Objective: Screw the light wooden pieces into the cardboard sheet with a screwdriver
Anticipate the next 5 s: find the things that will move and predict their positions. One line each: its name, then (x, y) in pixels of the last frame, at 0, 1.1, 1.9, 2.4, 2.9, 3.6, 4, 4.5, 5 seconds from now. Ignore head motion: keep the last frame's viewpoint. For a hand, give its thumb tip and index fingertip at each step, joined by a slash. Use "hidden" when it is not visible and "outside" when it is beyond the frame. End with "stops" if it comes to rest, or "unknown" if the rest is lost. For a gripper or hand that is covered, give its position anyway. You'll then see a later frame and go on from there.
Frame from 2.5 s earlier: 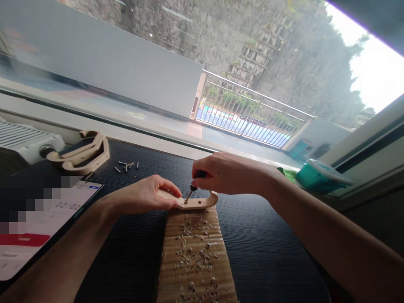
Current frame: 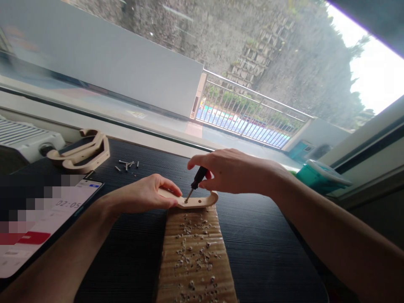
left hand: (178, 204)/(182, 199) (178, 203)/(182, 199) (178, 203)/(182, 198) (179, 202)/(184, 192) (190, 196)/(188, 198) (186, 198)/(183, 206) (190, 198)/(182, 206) stops
right hand: (204, 181)/(189, 173) (197, 186)/(200, 185) (197, 185)/(198, 184) (199, 181)/(197, 176) (201, 179)/(204, 177) (201, 177)/(194, 171) (197, 174)/(198, 174) (201, 174)/(195, 171) (198, 178)/(191, 173)

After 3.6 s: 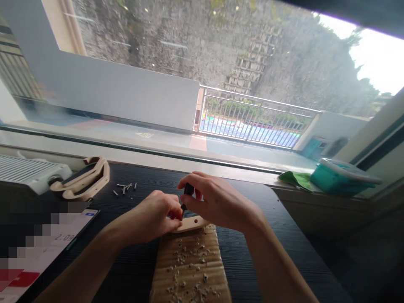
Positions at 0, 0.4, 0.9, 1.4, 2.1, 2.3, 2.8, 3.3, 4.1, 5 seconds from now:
left hand: (177, 221)/(174, 231) (181, 221)/(174, 231) (182, 222)/(178, 229) (183, 223)/(179, 228) (183, 222)/(181, 231) (182, 222)/(181, 230) (177, 226)/(169, 233) (180, 228)/(177, 230) (179, 228)/(183, 219) (180, 238)/(179, 229)
right hand: (184, 198)/(179, 192) (181, 196)/(184, 194) (184, 195)/(179, 192) (179, 201)/(174, 195) (181, 198)/(173, 192) (179, 196)/(175, 192) (179, 192)/(179, 192) (177, 197)/(181, 197) (178, 196)/(181, 192) (177, 200)/(178, 196)

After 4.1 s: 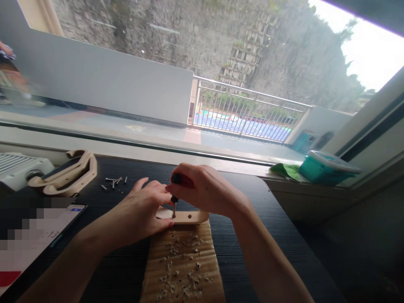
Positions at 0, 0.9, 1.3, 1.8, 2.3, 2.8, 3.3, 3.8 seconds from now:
black and red screwdriver: (175, 193) (172, 195) (172, 198) (169, 202) (175, 175) (174, 172) (178, 170) (176, 168)
light wooden hook piece: (181, 217) (178, 219) (175, 240) (175, 240) (175, 240) (177, 194) (182, 188) (181, 187)
perforated cardboard sheet: (181, 261) (181, 261) (181, 261) (186, 275) (183, 237) (181, 230) stops
left hand: (171, 220)/(175, 211) (172, 230)/(172, 221) (166, 244)/(169, 221) outside/(196, 293) outside/(190, 250) (169, 190)/(169, 180) (171, 192)/(171, 195) (173, 190)/(170, 190)
right hand: (168, 188)/(172, 184) (168, 192)/(168, 188) (167, 195)/(167, 191) (161, 198)/(164, 194) (172, 170)/(173, 171) (174, 164)/(174, 166) (177, 166)/(171, 163) (174, 165)/(173, 164)

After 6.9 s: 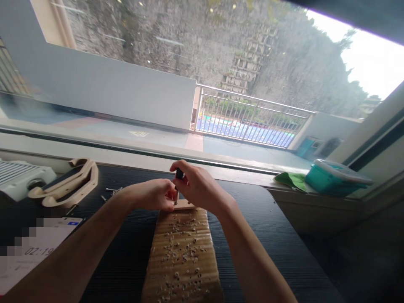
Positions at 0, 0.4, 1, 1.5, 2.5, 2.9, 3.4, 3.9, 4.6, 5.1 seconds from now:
right hand: (176, 180)/(169, 172) (178, 178)/(174, 170) (176, 179)/(172, 165) (177, 178)/(171, 164) (176, 179)/(174, 173) (177, 181)/(173, 170) (177, 180)/(179, 175) (175, 184)/(173, 177) (177, 184)/(174, 173) (175, 182)/(173, 172)

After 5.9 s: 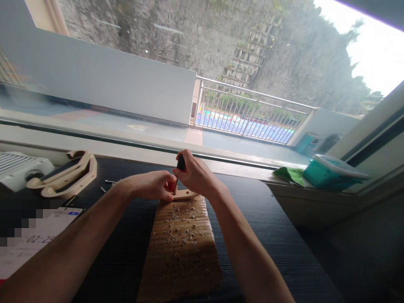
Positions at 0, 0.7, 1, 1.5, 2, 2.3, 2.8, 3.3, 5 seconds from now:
right hand: (176, 170)/(177, 161) (176, 177)/(171, 166) (174, 177)/(177, 171) (175, 175)/(171, 169) (180, 173)/(170, 166) (175, 173)/(170, 168) (177, 172)/(170, 166) (177, 172)/(168, 164) (173, 174)/(166, 168)

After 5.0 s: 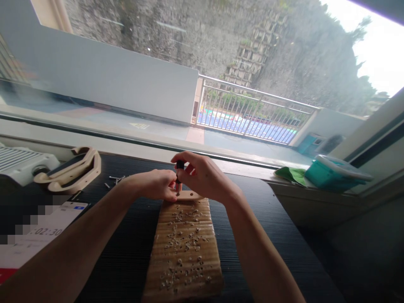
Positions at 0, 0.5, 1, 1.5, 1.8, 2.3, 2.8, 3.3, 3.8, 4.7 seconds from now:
black and red screwdriver: (179, 174) (181, 172) (181, 173) (186, 168) (187, 173) (193, 198) (179, 206) (178, 207) (190, 204) (180, 184)
left hand: (175, 199)/(174, 196) (174, 198)/(176, 198) (174, 199)/(177, 198) (175, 199)/(176, 198) (176, 199)/(176, 198) (178, 182)/(174, 172) (173, 199)/(176, 186) (173, 204)/(177, 192) stops
right hand: (177, 171)/(170, 165) (177, 167)/(176, 161) (178, 168)/(175, 162) (184, 161)/(183, 158) (185, 166)/(184, 165) (196, 200)/(195, 204) (182, 216)/(180, 212) (181, 215)/(179, 212) (192, 210)/(188, 208) (185, 186)/(180, 189)

